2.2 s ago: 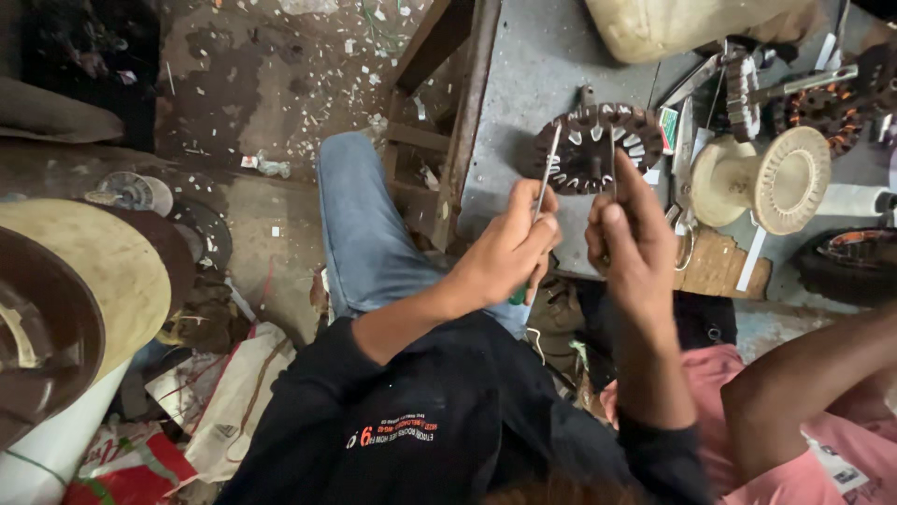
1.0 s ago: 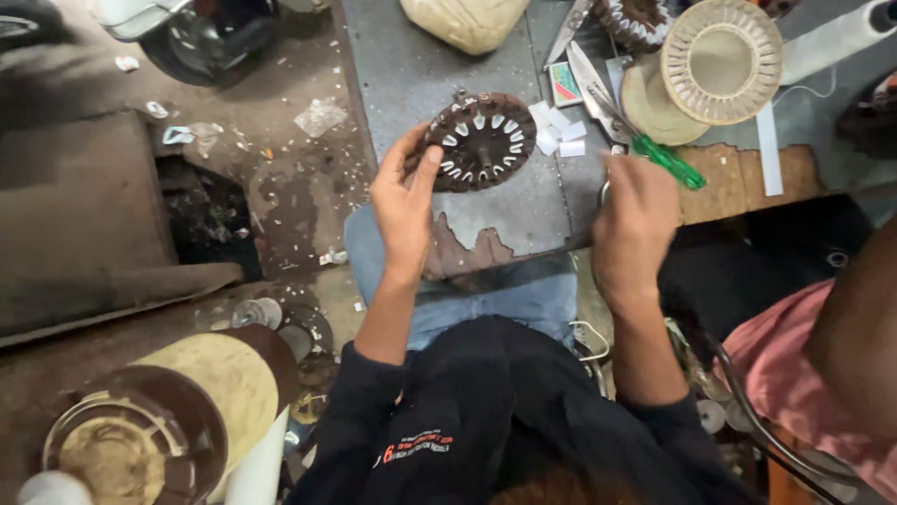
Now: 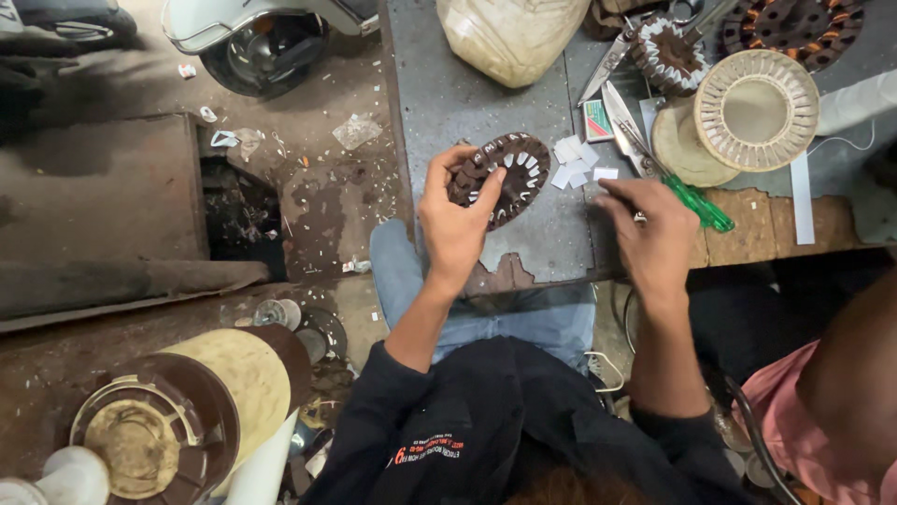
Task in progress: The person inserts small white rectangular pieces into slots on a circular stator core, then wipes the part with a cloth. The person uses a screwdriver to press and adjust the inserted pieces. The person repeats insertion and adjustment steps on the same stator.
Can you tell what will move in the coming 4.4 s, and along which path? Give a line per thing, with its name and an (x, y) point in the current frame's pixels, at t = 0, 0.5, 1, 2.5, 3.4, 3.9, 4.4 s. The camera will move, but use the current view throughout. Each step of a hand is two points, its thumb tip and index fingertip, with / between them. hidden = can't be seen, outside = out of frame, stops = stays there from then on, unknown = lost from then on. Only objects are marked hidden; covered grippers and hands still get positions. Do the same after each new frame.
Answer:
circular slotted stator core with shaft: (500, 180) (505, 184) (505, 184) (483, 183) (487, 199) (488, 205) (491, 210)
screwdriver with dark green handle: (674, 188) (674, 188) (674, 188) hidden (568, 271) (531, 272) (534, 273)
small white rectangular paper piece: hidden (531, 244) (503, 268) hidden hidden hidden hidden
left hand: (500, 172)/(468, 145) (525, 252)/(521, 238) (494, 260)/(492, 249) (467, 156)/(472, 143) (466, 189)/(467, 172) (479, 208)/(475, 190) (485, 214)/(480, 194)
right hand: (601, 202)/(607, 182) (545, 256)/(543, 240) (514, 270)/(509, 245) (621, 218)/(622, 194) (565, 275)/(569, 244) (530, 286)/(528, 253) (532, 287)/(534, 257)

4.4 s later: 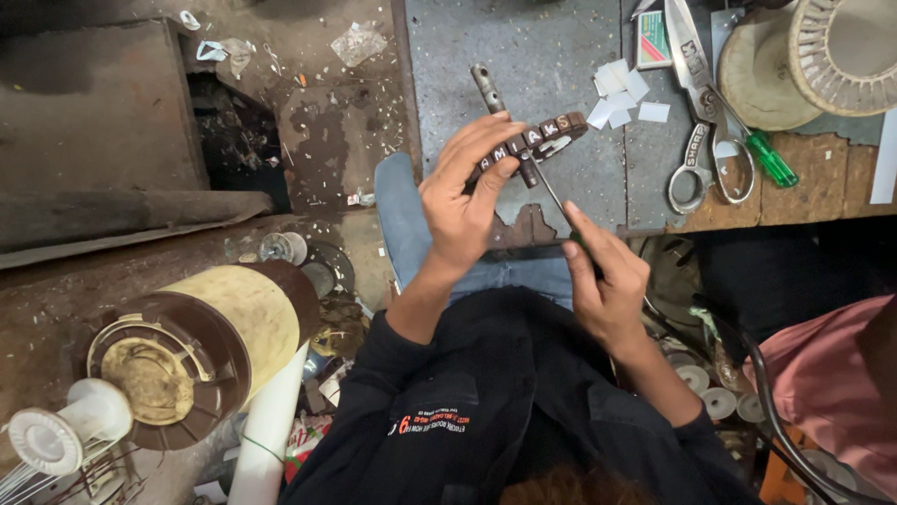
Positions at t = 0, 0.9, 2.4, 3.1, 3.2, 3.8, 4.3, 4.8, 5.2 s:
circular slotted stator core with shaft: (524, 147) (524, 149) (529, 167) (536, 166) stops
screwdriver with dark green handle: (573, 230) (576, 231) (569, 243) (555, 248) (553, 243) (591, 246) (559, 239) (599, 249) (611, 246)
left hand: (517, 157)/(511, 129) (522, 161)/(511, 132) (537, 170)/(519, 146) (534, 170)/(521, 152) (533, 170)/(520, 152) (543, 169)/(526, 148) (533, 168)/(517, 153) (555, 176)/(528, 149) (552, 163)/(531, 148)
right hand: (568, 241)/(573, 206) (570, 243)/(576, 208) (566, 263)/(575, 226) (551, 266)/(561, 236) (549, 267)/(559, 236) (583, 261)/(588, 220) (551, 257)/(563, 223) (594, 263)/(606, 225) (603, 262)/(618, 225)

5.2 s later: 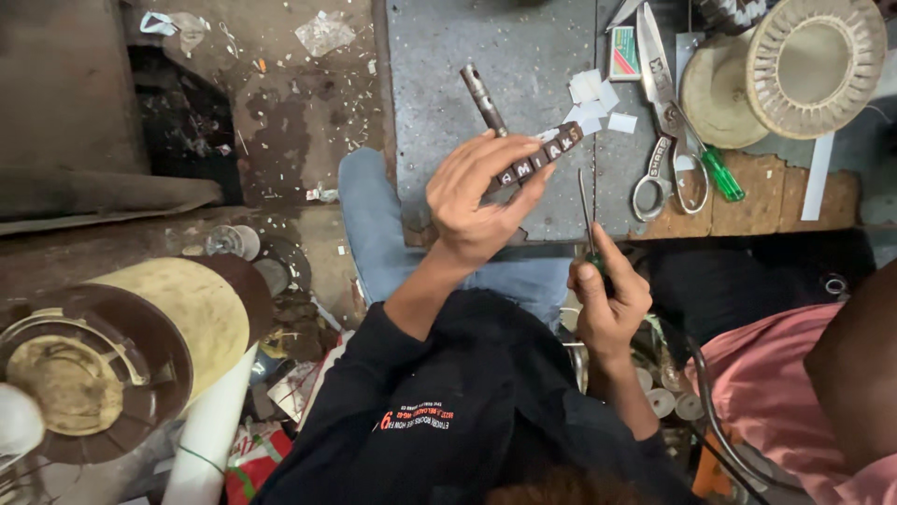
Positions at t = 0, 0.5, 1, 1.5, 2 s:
screwdriver with dark green handle: (593, 248) (587, 248) (574, 253) stops
right hand: (583, 263)/(598, 228) (581, 262)/(592, 228) (567, 263)/(577, 232) (562, 261)/(573, 229) (569, 269)/(575, 237)

